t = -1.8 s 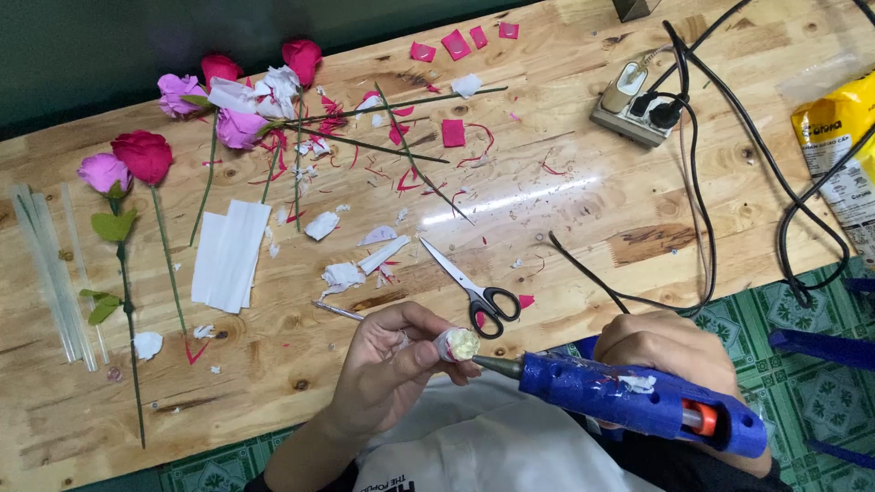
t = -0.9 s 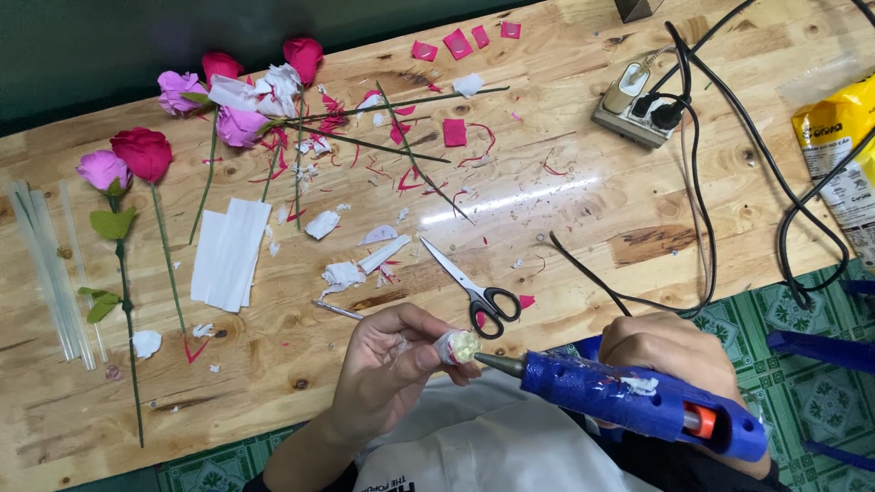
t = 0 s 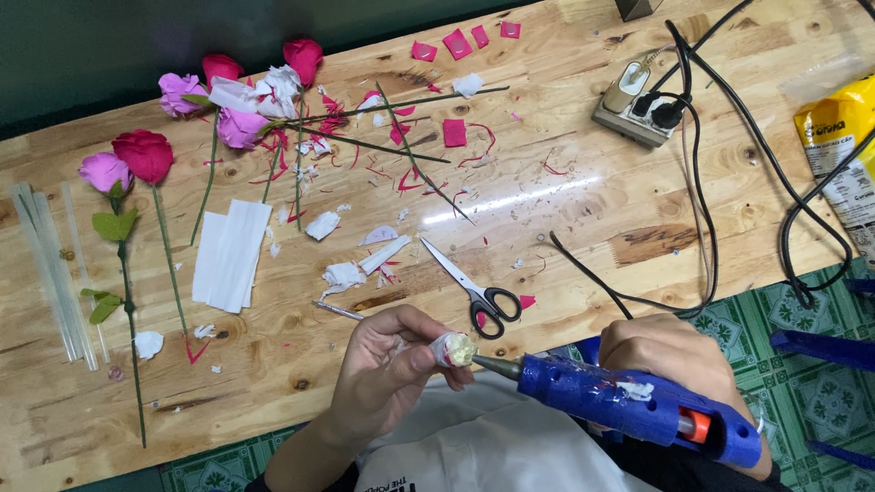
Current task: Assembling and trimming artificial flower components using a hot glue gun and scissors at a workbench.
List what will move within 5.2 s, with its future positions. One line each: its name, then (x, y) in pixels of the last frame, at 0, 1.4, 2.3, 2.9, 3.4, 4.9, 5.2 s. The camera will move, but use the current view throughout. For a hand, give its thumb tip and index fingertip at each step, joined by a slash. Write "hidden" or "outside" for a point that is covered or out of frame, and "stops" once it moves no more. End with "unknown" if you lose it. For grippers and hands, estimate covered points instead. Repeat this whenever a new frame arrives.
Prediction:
right hand: (584, 396)/(616, 390) (596, 429)/(594, 386) (587, 439)/(590, 396) (592, 432)/(590, 393) (598, 427)/(594, 385) (609, 418)/(594, 390) (615, 415)/(594, 397)

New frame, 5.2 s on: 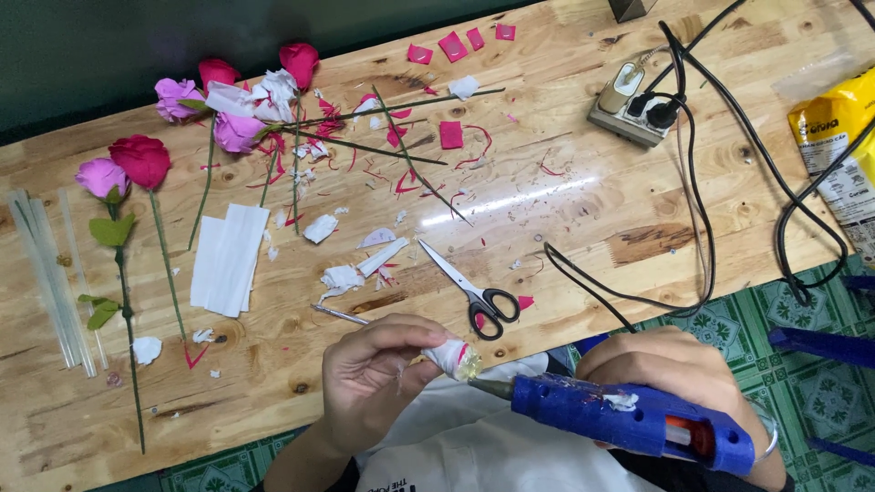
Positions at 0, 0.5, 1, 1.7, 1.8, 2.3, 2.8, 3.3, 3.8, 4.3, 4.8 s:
blue hot glue gun: (622, 413) (628, 411) (632, 409) (629, 416) (629, 416) (636, 415) (646, 403) (661, 394) (655, 383) (664, 382) (656, 372)
white paper-wrapped flower bud: (453, 359) (451, 365) (451, 367) (453, 362) (453, 363) (453, 366) (444, 358) (439, 355) (448, 338) (480, 340) (518, 337)
left hand: (434, 368)/(436, 341) (432, 368)/(436, 345) (429, 372)/(437, 349) (431, 367)/(439, 344) (430, 368)/(438, 346) (432, 368)/(439, 349) (429, 370)/(427, 343) (423, 371)/(422, 341) (420, 365)/(428, 331) (445, 367)/(462, 331) (458, 365)/(520, 324)
right hand: (612, 412)/(590, 395) (623, 415)/(598, 390) (601, 422)/(597, 387) (611, 420)/(599, 394) (617, 414)/(600, 394) (627, 414)/(606, 393) (607, 420)/(610, 387) (628, 417)/(623, 379) (624, 409)/(621, 372) (632, 409)/(631, 371) (629, 403)/(620, 365)

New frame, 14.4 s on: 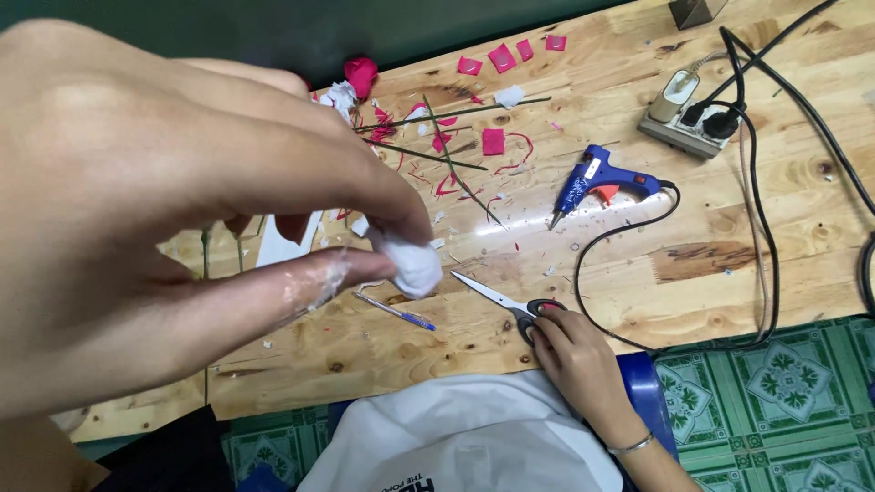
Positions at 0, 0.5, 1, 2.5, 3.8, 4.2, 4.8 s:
white paper-wrapped flower bud: hidden (374, 136) (352, 135) (425, 191) (447, 205) (448, 205) (424, 217)
black-handled scissors: (517, 307) (517, 312) (515, 312) (492, 298) stops
right hand: (533, 334)/(537, 320) (531, 342)/(531, 331) (528, 342)/(530, 326) (419, 198)/(425, 183) (447, 216)/(445, 187) (450, 215)/(446, 190) (427, 226)/(418, 203)

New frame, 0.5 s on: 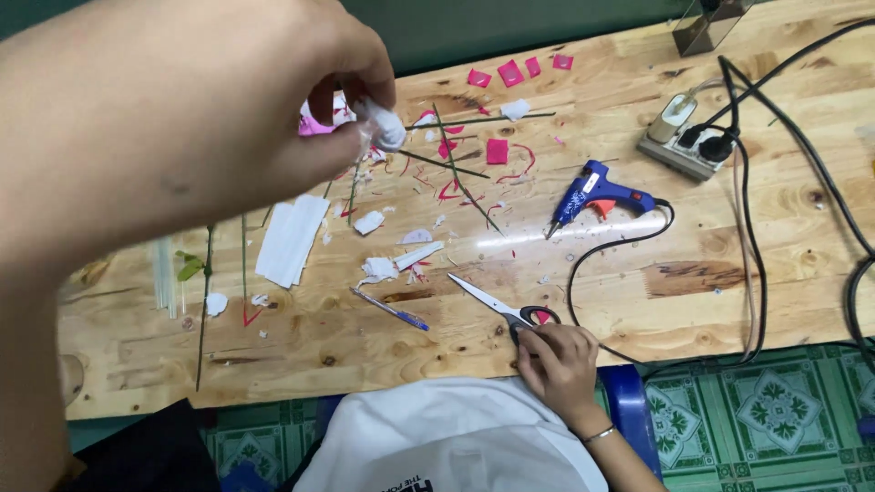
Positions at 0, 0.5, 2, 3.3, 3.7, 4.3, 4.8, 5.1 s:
white paper-wrapped flower bud: (383, 127) (363, 122) (427, 181) (446, 194) (447, 194) (424, 203) stops
black-handled scissors: (509, 313) (507, 313) (488, 300) stops
left hand: (353, 128)/(351, 126) (338, 126)/(347, 137) (378, 201)/(397, 123) (308, 269)/(306, 239) unknown
right hand: (521, 346)/(521, 335) (518, 346)/(521, 330) (420, 188)/(427, 174) (445, 203)/(446, 179) (448, 202)/(446, 182) (426, 210)/(419, 192) stops

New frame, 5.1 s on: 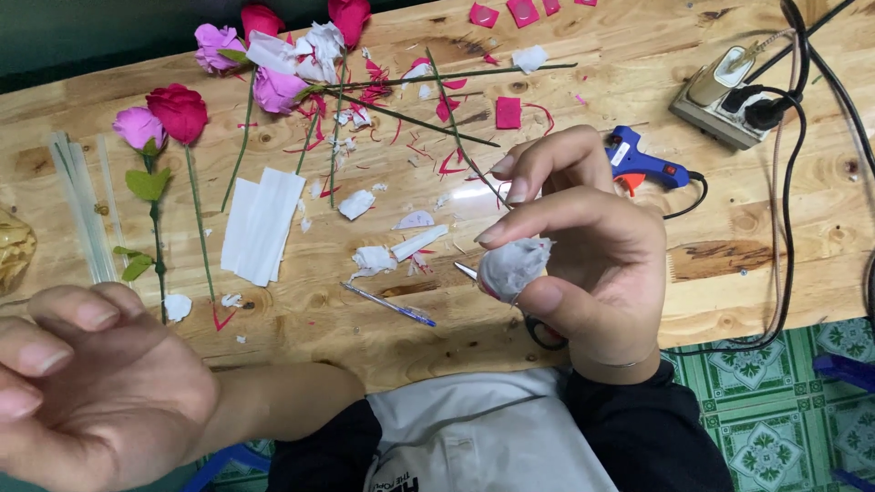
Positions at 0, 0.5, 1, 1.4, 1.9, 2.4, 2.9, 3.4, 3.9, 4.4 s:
left hand: outside/(36, 397) (1, 423)/(46, 392) (223, 313)/(182, 353) (265, 307)/(218, 347) (280, 334)/(226, 360) (297, 327)/(238, 353) (336, 312)/(245, 333) (356, 305)/(287, 337) (358, 285)/(309, 324) (360, 285)/(324, 323)
right hand: (530, 287)/(494, 236) (539, 290)/(502, 232) (533, 283)/(504, 229) (534, 278)/(510, 226) (534, 282)/(511, 228) (530, 282)/(507, 230) (529, 282)/(508, 229) (528, 284)/(504, 225) stops

